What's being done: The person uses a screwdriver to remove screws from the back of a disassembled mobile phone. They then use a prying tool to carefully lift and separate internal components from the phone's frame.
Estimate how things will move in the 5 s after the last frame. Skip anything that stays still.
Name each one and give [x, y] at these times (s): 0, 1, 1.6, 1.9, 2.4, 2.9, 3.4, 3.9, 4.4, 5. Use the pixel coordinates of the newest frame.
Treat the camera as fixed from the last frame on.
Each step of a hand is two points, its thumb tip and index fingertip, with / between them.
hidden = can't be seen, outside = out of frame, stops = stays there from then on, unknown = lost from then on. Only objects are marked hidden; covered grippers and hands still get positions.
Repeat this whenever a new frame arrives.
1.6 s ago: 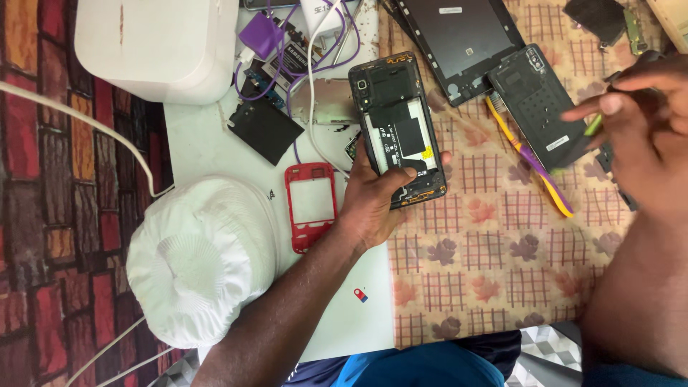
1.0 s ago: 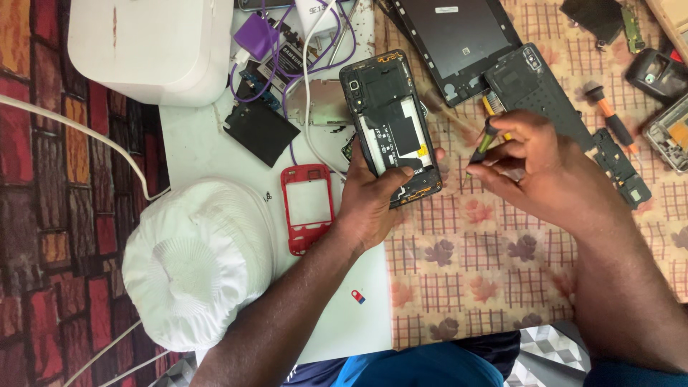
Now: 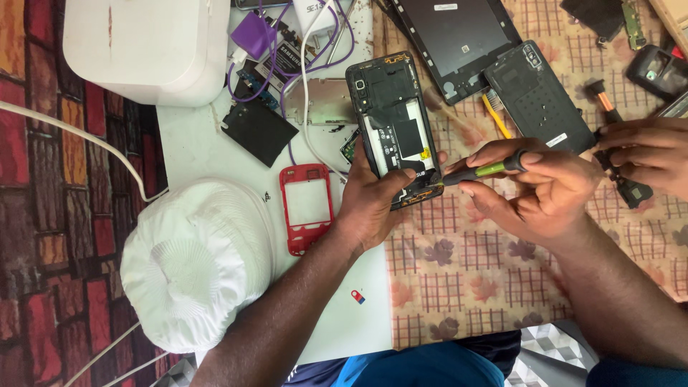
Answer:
green and black precision screwdriver: [482, 172] [479, 185] [473, 185] [472, 180] [475, 185] [474, 186] [469, 191] [470, 190] [471, 186] [480, 186]
right hand: [467, 190]/[523, 155] [456, 203]/[512, 177] [455, 204]/[503, 173] [463, 200]/[499, 164] [458, 199]/[508, 167] [454, 205]/[500, 168] [445, 211]/[493, 179] [451, 208]/[500, 178] [464, 203]/[498, 170] [460, 209]/[509, 173]

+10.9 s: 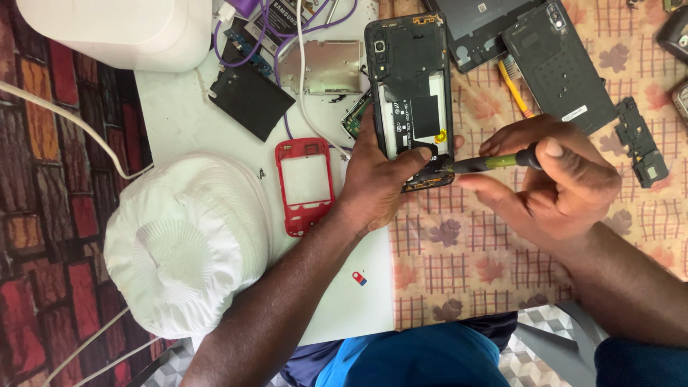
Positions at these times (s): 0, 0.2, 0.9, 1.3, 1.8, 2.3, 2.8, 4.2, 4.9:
right hand: [466, 190]/[542, 144] [469, 189]/[521, 157] [475, 186]/[522, 166] [464, 189]/[523, 162] [463, 194]/[521, 157] [464, 195]/[527, 150] [464, 183]/[527, 144] [472, 191]/[533, 153] [479, 188]/[533, 158]

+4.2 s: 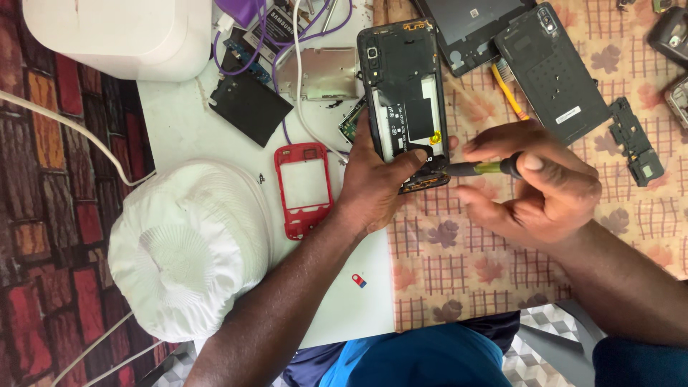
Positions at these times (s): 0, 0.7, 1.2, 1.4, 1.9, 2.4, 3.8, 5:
green and black precision screwdriver: [482, 168] [483, 170] [479, 175] [485, 170] [491, 159] [479, 174] [483, 169] [493, 157]
right hand: [466, 191]/[521, 154] [472, 188]/[521, 159] [473, 187]/[515, 165] [458, 194]/[521, 153] [474, 177]/[540, 143] [467, 187]/[516, 155] [467, 185]/[514, 150] [470, 178]/[551, 138]

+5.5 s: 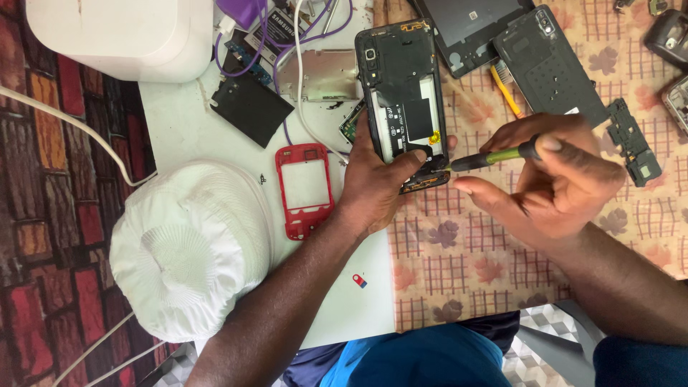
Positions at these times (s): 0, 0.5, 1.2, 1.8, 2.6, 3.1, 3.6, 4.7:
green and black precision screwdriver: [493, 157] [489, 162] [491, 162] [481, 177] [481, 180] [493, 158] [487, 169] [491, 180]
right hand: [468, 180]/[548, 141] [464, 181]/[547, 148] [472, 177]/[546, 149] [467, 189]/[519, 167] [468, 189]/[520, 181] [466, 176]/[540, 151] [458, 181]/[522, 160] [481, 183]/[525, 175]

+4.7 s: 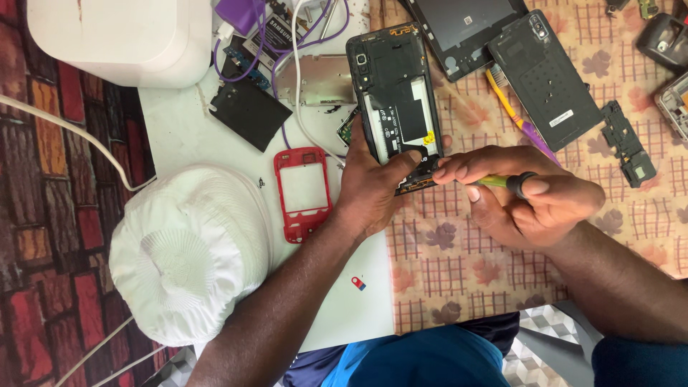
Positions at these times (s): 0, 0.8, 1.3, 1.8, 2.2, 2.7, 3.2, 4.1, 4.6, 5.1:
green and black precision screwdriver: [486, 181] [486, 178] [485, 177] [483, 176] [483, 172] [483, 168] [479, 177] [481, 180] [471, 167] [436, 172]
right hand: [477, 184]/[518, 176] [477, 183]/[521, 172] [469, 183]/[517, 174] [464, 194]/[517, 169] [464, 181]/[524, 160] [476, 179]/[521, 160] [465, 185]/[514, 173] [478, 186]/[513, 172] [440, 182]/[457, 163] [434, 187]/[453, 177]

